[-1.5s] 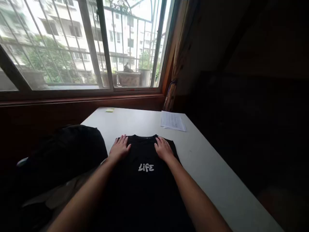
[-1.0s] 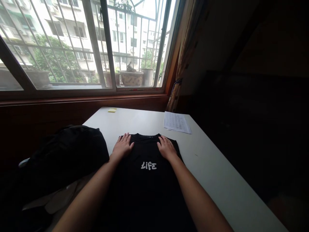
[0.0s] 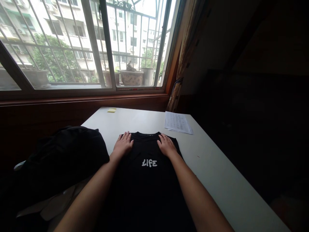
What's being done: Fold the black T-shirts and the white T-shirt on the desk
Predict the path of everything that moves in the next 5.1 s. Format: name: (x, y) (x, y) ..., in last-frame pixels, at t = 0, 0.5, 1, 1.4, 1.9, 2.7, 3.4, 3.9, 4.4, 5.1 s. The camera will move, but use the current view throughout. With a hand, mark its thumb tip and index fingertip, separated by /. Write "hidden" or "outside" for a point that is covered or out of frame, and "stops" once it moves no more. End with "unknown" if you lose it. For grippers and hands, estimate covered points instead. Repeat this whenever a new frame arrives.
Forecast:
black sleeveless T-shirt with white "Life" print: (148, 182) (148, 182) (148, 182) (148, 182) (148, 182) (148, 182) (147, 189) stops
left hand: (133, 141)/(131, 134) (133, 141)/(131, 134) (133, 141)/(131, 134) (133, 141)/(131, 134) (132, 141)/(132, 134) (122, 177)/(125, 162) (106, 174)/(106, 164) (106, 173)/(108, 167) (114, 176)/(118, 170) (170, 165)/(170, 166)
right hand: (158, 141)/(160, 135) (156, 146)/(157, 138) (146, 168)/(146, 154) (156, 196)/(154, 174) outside/(180, 221) outside/(216, 223) (195, 178)/(195, 178) (196, 181)/(190, 177) (197, 181)/(192, 178) (197, 181)/(195, 182)

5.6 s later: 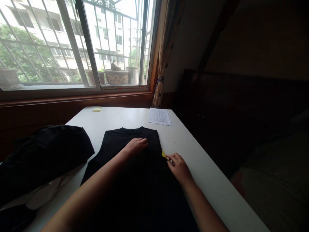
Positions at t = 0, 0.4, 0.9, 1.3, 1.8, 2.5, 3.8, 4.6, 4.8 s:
black sleeveless T-shirt with white "Life" print: (132, 174) (132, 174) (132, 173) (132, 173) (132, 173) (133, 173) (127, 178) (124, 178) (124, 178)
left hand: (143, 146)/(145, 147) (147, 148)/(150, 147) (160, 156)/(164, 151) (158, 147)/(159, 140) (155, 141)/(155, 134) (160, 160)/(161, 150) (88, 167)/(90, 161) (86, 173)/(94, 166) (85, 174)/(93, 167)
right hand: (169, 161)/(165, 156) (172, 163)/(166, 160) (172, 163)/(165, 159) (169, 163)/(165, 159) (169, 164)/(164, 163) (169, 163)/(170, 170) (107, 163)/(108, 163) (111, 160)/(110, 158) (97, 167)/(94, 159)

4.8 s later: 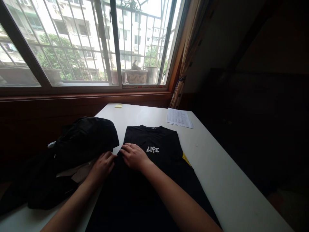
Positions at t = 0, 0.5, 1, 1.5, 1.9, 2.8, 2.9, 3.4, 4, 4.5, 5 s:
black sleeveless T-shirt with white "Life" print: (151, 171) (151, 171) (154, 174) (154, 174) (154, 174) (154, 174) (154, 174) (158, 176) (167, 172) (179, 171) (179, 172)
left hand: (113, 161)/(118, 157) (112, 163)/(115, 160) (117, 166)/(121, 153) (116, 169)/(122, 158) (114, 170)/(120, 160) (122, 174)/(129, 162) (122, 175)/(131, 165) (129, 187)/(141, 175) (143, 197)/(152, 182) (157, 173)/(163, 168) (136, 144)/(137, 140)
right hand: (123, 157)/(120, 150) (132, 167)/(128, 156) (169, 156)/(164, 146) (179, 171)/(179, 156) (185, 178)/(184, 161) (192, 188)/(190, 170) (193, 190)/(191, 172) (197, 190)/(195, 178) (200, 166)/(196, 158) (199, 162)/(194, 154) (217, 199)/(215, 187)

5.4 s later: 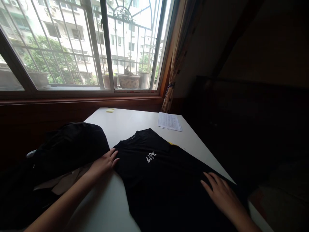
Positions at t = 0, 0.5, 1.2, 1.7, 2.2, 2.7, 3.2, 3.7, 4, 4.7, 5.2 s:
black sleeveless T-shirt with white "Life" print: (165, 173) (165, 174) (164, 177) (162, 175) (154, 177) (154, 177) (153, 176) (153, 175) (154, 174) (157, 176) (157, 176)
left hand: (117, 159)/(118, 152) (103, 204)/(105, 184) (122, 170)/(127, 165) (126, 150)/(125, 143) (112, 159)/(109, 151) (116, 145)/(119, 142) (117, 140)/(117, 142) (116, 139)/(116, 142) (117, 138)/(118, 137) (130, 151)/(133, 143) (108, 181)/(112, 172)
right hand: (204, 184)/(203, 175) (195, 168)/(194, 160) (190, 163)/(187, 156) (193, 163)/(193, 158) (183, 158)/(182, 152) (193, 147)/(195, 144) (190, 142)/(193, 139) (189, 141)/(192, 140) (176, 142)/(175, 139) (146, 151)/(143, 144) (156, 177)/(153, 170)

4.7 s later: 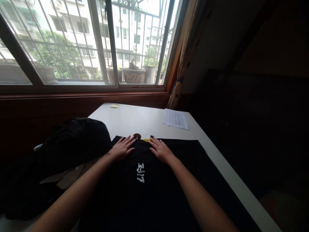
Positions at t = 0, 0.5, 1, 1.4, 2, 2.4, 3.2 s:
black sleeveless T-shirt with white "Life" print: (159, 174) (159, 174) (159, 174) (163, 179) stops
left hand: (134, 149)/(137, 140) (111, 179)/(115, 170) outside/(94, 220) outside outside/(85, 229) outside/(148, 225) (140, 203)/(143, 197)
right hand: (150, 149)/(147, 141) (161, 178)/(158, 170) outside/(148, 214) outside/(150, 224) outside outside outside

